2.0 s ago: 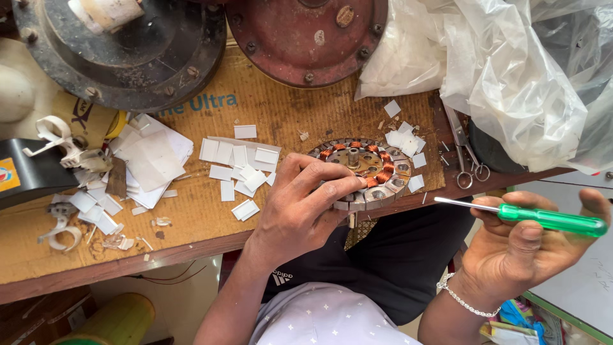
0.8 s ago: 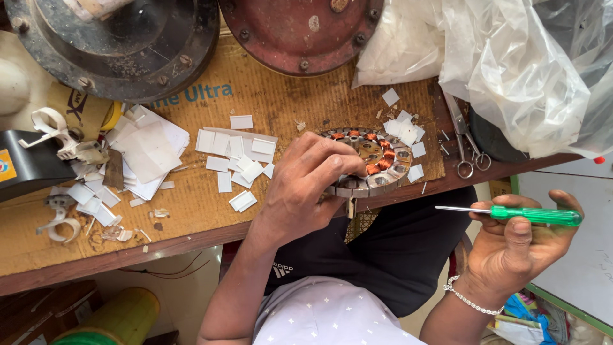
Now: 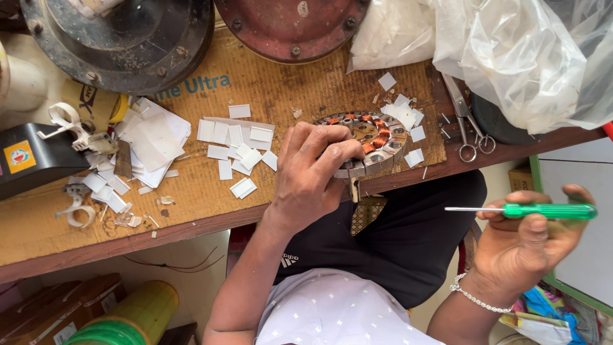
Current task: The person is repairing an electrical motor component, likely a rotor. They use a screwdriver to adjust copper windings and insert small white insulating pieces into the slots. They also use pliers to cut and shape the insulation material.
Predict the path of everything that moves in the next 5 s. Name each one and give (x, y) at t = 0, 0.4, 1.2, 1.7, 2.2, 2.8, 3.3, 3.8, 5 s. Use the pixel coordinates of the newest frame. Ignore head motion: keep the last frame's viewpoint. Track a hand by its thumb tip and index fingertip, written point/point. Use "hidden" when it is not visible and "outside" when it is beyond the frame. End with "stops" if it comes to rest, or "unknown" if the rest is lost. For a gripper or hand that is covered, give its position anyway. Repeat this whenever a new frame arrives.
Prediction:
motor stator with copper windings: (357, 145) (365, 134) (336, 139) (333, 139) (333, 134) (337, 123) (337, 123) (337, 123) (348, 130)
green-handled screwdriver: (525, 211) (437, 208) (371, 295) (395, 109) (369, 144) stops
teal-handled pliers: hidden hidden hidden hidden hidden hidden (462, 290) (436, 248) (356, 203)
left hand: (345, 167)/(358, 149) (362, 155)/(348, 132) (318, 147)/(322, 130) (311, 146)/(313, 127) (320, 155)/(324, 134) (331, 195)/(328, 199) (455, 301)/(469, 279) (447, 280)/(436, 261) (346, 163)/(353, 135)
right hand: (528, 216)/(554, 193) (470, 194)/(441, 180) (382, 294)/(368, 273) (393, 117)/(404, 102) outside (600, 131)/outside (441, 275)/(438, 257) (397, 257)/(398, 233) (343, 233)/(358, 187)

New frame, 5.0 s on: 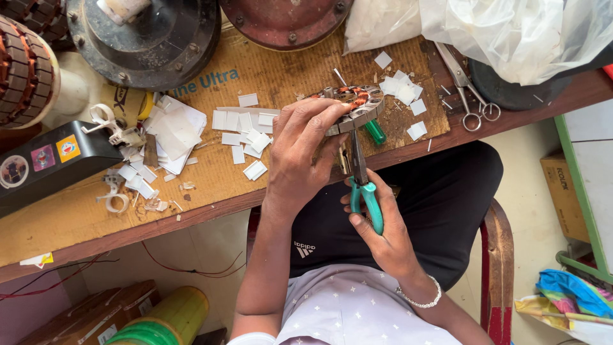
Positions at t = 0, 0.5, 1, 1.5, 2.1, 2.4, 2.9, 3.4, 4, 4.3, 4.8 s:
motor stator with copper windings: (345, 108) (343, 107) (344, 107) (339, 107) (333, 105) (340, 106) (331, 114) stops
teal-handled pliers: (361, 184) (362, 190) (371, 184) (367, 175) (359, 172) (357, 182) (381, 214) (402, 219) (461, 94) stops
small white insulation piece: hidden hidden hidden hidden hidden hidden (380, 149) (362, 166) (339, 187) (357, 194) (357, 191)
left hand: (344, 137)/(344, 103) (340, 136)/(342, 101) (340, 135)/(344, 102) (342, 133)/(346, 98) (340, 133)/(340, 96) (343, 131)/(343, 98) (341, 164)/(327, 141) (312, 176)/(318, 164) (331, 187)/(334, 180) (350, 197)/(354, 190) (350, 192)/(354, 186)
right hand: (350, 214)/(362, 169) (355, 225)/(357, 168) (359, 207)/(368, 157) (364, 198)/(367, 147) (346, 187)/(361, 156) (345, 193)/(351, 172) (391, 226)/(368, 213) (401, 218)/(401, 181) (427, 135)/(425, 132) (360, 200)/(363, 185) (358, 195)/(369, 188)

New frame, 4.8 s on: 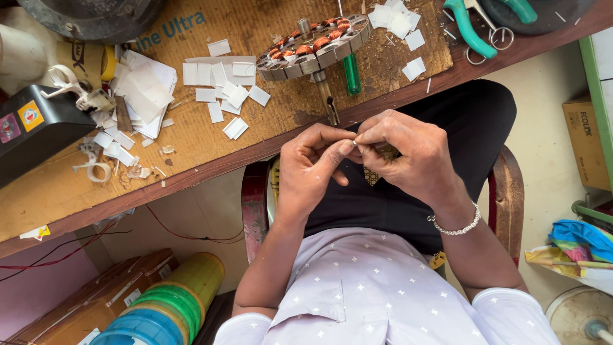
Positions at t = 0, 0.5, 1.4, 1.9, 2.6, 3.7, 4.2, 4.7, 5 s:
small white insulation piece: (355, 142) (365, 138) (384, 140) (369, 152) (378, 148) (372, 145) (379, 152) (370, 159) (366, 161)
left hand: (348, 143)/(353, 137) (353, 141)/(353, 134) (379, 144)/(374, 138) (365, 157)/(364, 150) (375, 156)/(373, 152) (362, 148)/(358, 136) (370, 160)/(374, 137) (362, 164)/(367, 148) (362, 160)/(362, 156)
right hand: (357, 146)/(367, 136) (366, 141)/(369, 131) (386, 140)/(391, 129) (369, 154)/(379, 149) (379, 148)/(387, 144) (370, 148)/(378, 136) (388, 148)/(387, 147) (382, 155)/(380, 157) (376, 155)/(375, 157)

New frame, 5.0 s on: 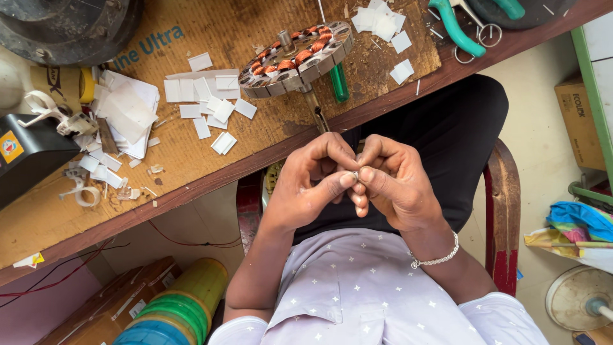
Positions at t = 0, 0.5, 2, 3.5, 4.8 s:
motor stator with copper windings: (296, 60) (296, 60) (296, 48) (318, 56) (312, 99)
small white insulation piece: (356, 174) (398, 134) (308, 53) hidden hidden
left hand: (352, 173)/(351, 169) (317, 131)/(291, 84) (302, 59)/(295, 22) (316, 82)/(312, 44) (323, 135)/(306, 75)
right hand: (366, 168)/(365, 169) (406, 138)/(402, 123) (321, 50)/(313, 43) (353, 69)/(334, 61) (324, 126)/(329, 86)

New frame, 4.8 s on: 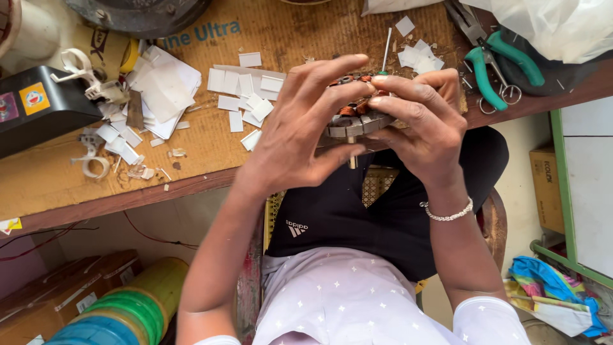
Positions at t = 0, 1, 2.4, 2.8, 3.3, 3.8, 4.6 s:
motor stator with copper windings: (356, 107) (352, 100) (357, 95) (355, 97) (347, 96) (354, 100) (363, 43)
left hand: (356, 143)/(362, 85) (366, 131)/(352, 98) (352, 130)/(356, 100) (353, 128)/(358, 103) (352, 123)/(342, 91) (357, 125)/(348, 113) (355, 58)/(350, 14)
right hand: (361, 135)/(375, 99) (362, 123)/(376, 95) (390, 105)/(388, 96) (370, 112)/(379, 95) (380, 110)/(373, 87) (371, 131)/(376, 100) (384, 88)/(384, 75)

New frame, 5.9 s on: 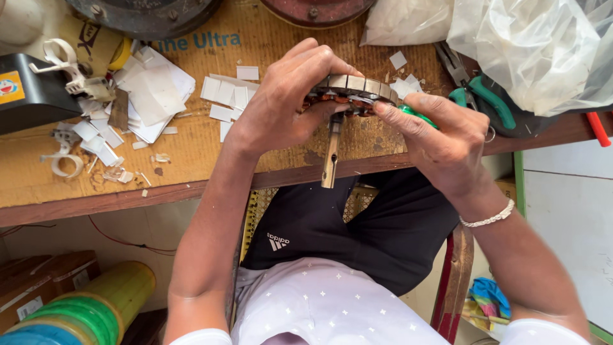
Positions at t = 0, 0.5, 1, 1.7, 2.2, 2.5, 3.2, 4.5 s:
motor stator with copper windings: (347, 95) (350, 105) (334, 119) (333, 105) (327, 100) (328, 100) (326, 102) (309, 95)
green-handled screwdriver: (410, 114) (412, 129) (415, 128) (404, 88) (369, 111) stops
small white insulation piece: (358, 100) (367, 117) hidden hidden hidden hidden (396, 139) (392, 148)
left hand: (344, 106)/(352, 80) (352, 120)/(367, 93) (332, 137)/(340, 124) (320, 124)/(333, 95) (315, 121)/(330, 95) (320, 119)/(342, 71) (320, 124)/(338, 73) (370, 242)/(371, 228)
right hand: (398, 113)/(380, 104) (406, 137)/(386, 129) (405, 125)/(410, 105) (388, 84)/(398, 71) (390, 103)/(380, 98) (340, 125)/(332, 125) (398, 140)/(395, 139) (388, 166)/(395, 149)

